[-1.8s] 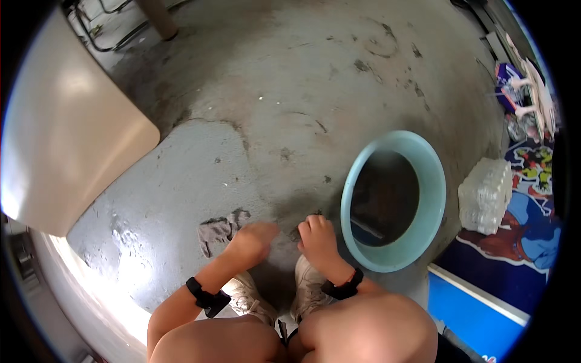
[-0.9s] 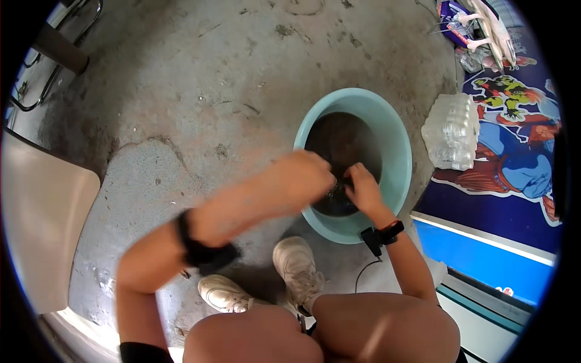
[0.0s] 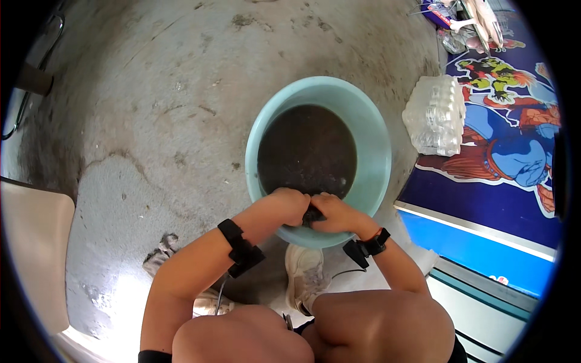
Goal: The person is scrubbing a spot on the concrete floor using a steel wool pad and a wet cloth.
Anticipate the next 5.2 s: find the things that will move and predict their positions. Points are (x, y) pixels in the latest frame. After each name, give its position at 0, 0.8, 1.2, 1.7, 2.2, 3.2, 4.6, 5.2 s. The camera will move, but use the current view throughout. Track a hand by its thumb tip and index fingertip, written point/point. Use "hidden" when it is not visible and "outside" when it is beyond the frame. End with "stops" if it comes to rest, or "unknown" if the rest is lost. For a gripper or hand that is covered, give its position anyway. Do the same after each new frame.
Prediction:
dark steel wool pad: (312, 214) (329, 183) (329, 205) (323, 201) (325, 205) (333, 180) (328, 193) (315, 166)
left hand: (295, 221)/(297, 203) (311, 191)/(323, 170) (308, 204)/(322, 193) (306, 194)/(319, 184) (307, 199)/(328, 173) (312, 196)/(314, 151) (278, 201)/(289, 186) (257, 212)/(259, 196)
right hand: (312, 222)/(308, 204) (328, 188)/(329, 169) (326, 208)/(329, 193) (322, 200)/(326, 185) (322, 210)/(328, 194) (334, 190)/(344, 176) (339, 191)/(339, 179) (322, 174)/(321, 157)

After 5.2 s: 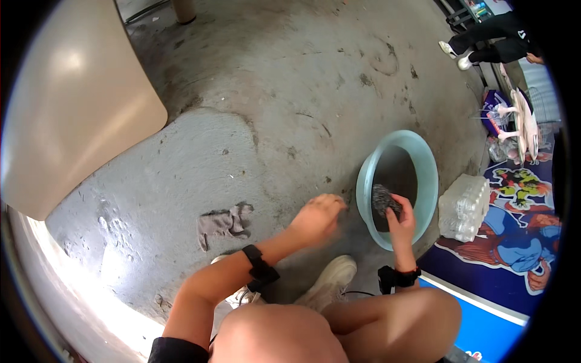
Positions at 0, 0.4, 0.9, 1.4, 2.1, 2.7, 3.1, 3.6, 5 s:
dark steel wool pad: (384, 201) (289, 205) (287, 214) (279, 156) (282, 172) (286, 155) (294, 180) (295, 163) (295, 135)
left hand: (333, 217)/(342, 205) (266, 207)/(270, 191) (275, 253)/(280, 227) (264, 191)/(266, 163) (269, 214)/(273, 184) (280, 204)/(279, 172) (286, 224)/(286, 190) (293, 208)/(287, 175) (282, 186)/(285, 153)
right hand: (386, 208)/(390, 195) (301, 206)/(296, 194) (290, 248)/(283, 219) (274, 189)/(269, 157) (281, 214)/(278, 180) (284, 203)/(284, 168) (289, 220)/(288, 186) (301, 203)/(290, 168) (288, 182)/(289, 148)

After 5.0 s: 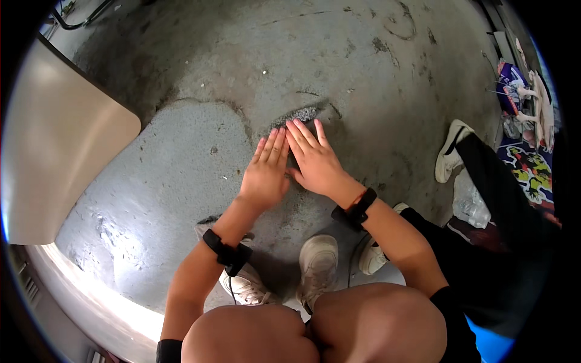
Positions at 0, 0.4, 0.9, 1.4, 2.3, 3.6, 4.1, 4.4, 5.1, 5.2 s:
dark steel wool pad: (296, 119) (297, 139) (295, 147) (314, 166) (310, 153) (306, 166) (304, 207) (300, 205) (268, 178) (257, 156)
left hand: (284, 180)/(286, 142) (288, 192)/(289, 153) (284, 202)/(288, 164) (294, 214)/(300, 176) (294, 205)/(301, 169) (280, 205)/(294, 180) (284, 239)/(293, 219) (281, 240)/(291, 219) (154, 233)/(168, 211) (187, 207)/(203, 178)
right hand: (291, 175)/(289, 135) (294, 187)/(293, 149) (292, 196)/(290, 155) unknown

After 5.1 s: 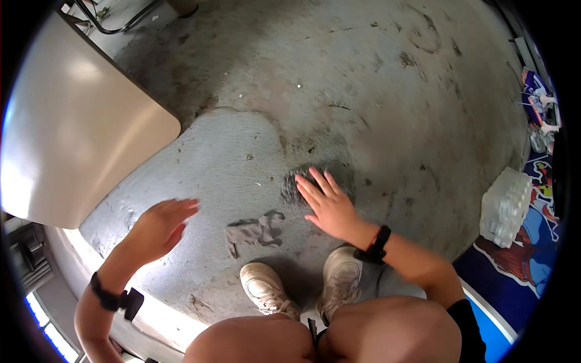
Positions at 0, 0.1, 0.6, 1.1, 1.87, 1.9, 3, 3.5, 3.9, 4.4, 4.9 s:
dark steel wool pad: (300, 186) (290, 164) (299, 146) (298, 145) (253, 81) (251, 78) (223, 74) (220, 131) (203, 92) (218, 134) (198, 96)
left hand: (183, 227)/(199, 207) (219, 206)/(236, 180) (280, 184)/(286, 150) (283, 189)/(286, 154) (249, 123)/(244, 88) (246, 120)/(241, 85) (232, 109)/(217, 80) (225, 170)/(215, 143) (216, 122)/(199, 97) (231, 166)/(213, 144) (215, 125)/(194, 104)
right hand: (307, 216)/(301, 184) (297, 192)/(292, 158) (297, 186)/(291, 150) (303, 191)/(292, 152) (254, 124)/(248, 83) (253, 122)/(244, 80) (237, 115)/(221, 74) (241, 168)/(216, 135) (221, 117)/(201, 94) (246, 161)/(213, 136) (205, 111)/(194, 99)

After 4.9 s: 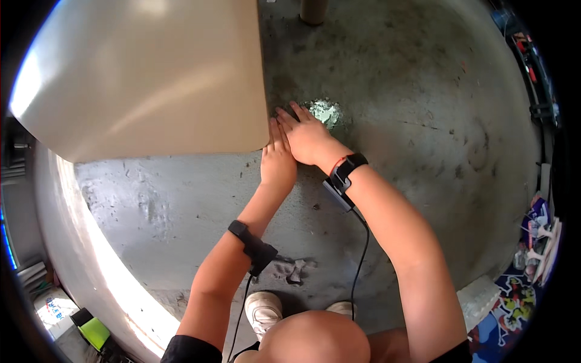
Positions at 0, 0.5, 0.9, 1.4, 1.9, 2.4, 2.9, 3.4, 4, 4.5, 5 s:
dark steel wool pad: (286, 115) (322, 170) (350, 228) (281, 111) (279, 119) (273, 120) (275, 127) (357, 256) (344, 122) (363, 258) (354, 224)
left hand: (288, 152)/(279, 122) (309, 207)/(315, 181) (324, 253)/(336, 232) (276, 154)/(273, 123) (273, 170)/(272, 137) (275, 179)/(273, 144) (285, 185)/(282, 152) (329, 281)/(346, 260) (321, 164)/(338, 131) (302, 286)/(327, 273) (309, 232)/(341, 217)
right hand: (288, 135)/(280, 115) (332, 199)/(319, 172) (343, 258)/(345, 230) (280, 139)/(274, 119) (279, 147)/(272, 127) (278, 142)/(271, 124) (279, 147)/(274, 129) (354, 278)/(354, 256) (349, 150)/(344, 124) (348, 281)/(359, 257) (344, 247)/(356, 222)

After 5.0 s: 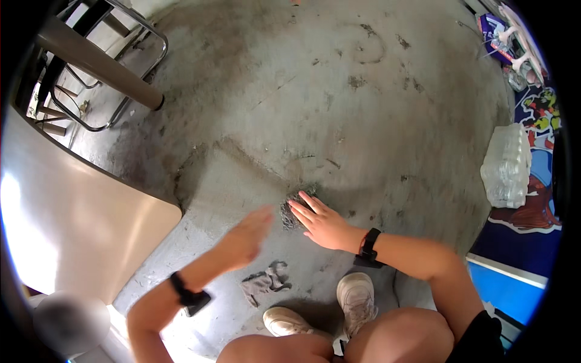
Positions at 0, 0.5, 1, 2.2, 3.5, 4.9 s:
dark steel wool pad: (296, 211) (233, 138) (282, 171) (221, 118) (318, 171) (356, 187)
left hand: (252, 245)/(267, 217) (232, 174)/(232, 147) (275, 206)/(275, 178) (226, 152)/(223, 123) (310, 202)/(313, 174) (297, 233)/(303, 206)
right hand: (306, 234)/(295, 208) (249, 162)/(235, 142) (296, 194)/(278, 172) (238, 141)/(226, 119) (323, 195)/(310, 168) (360, 212)/(354, 186)

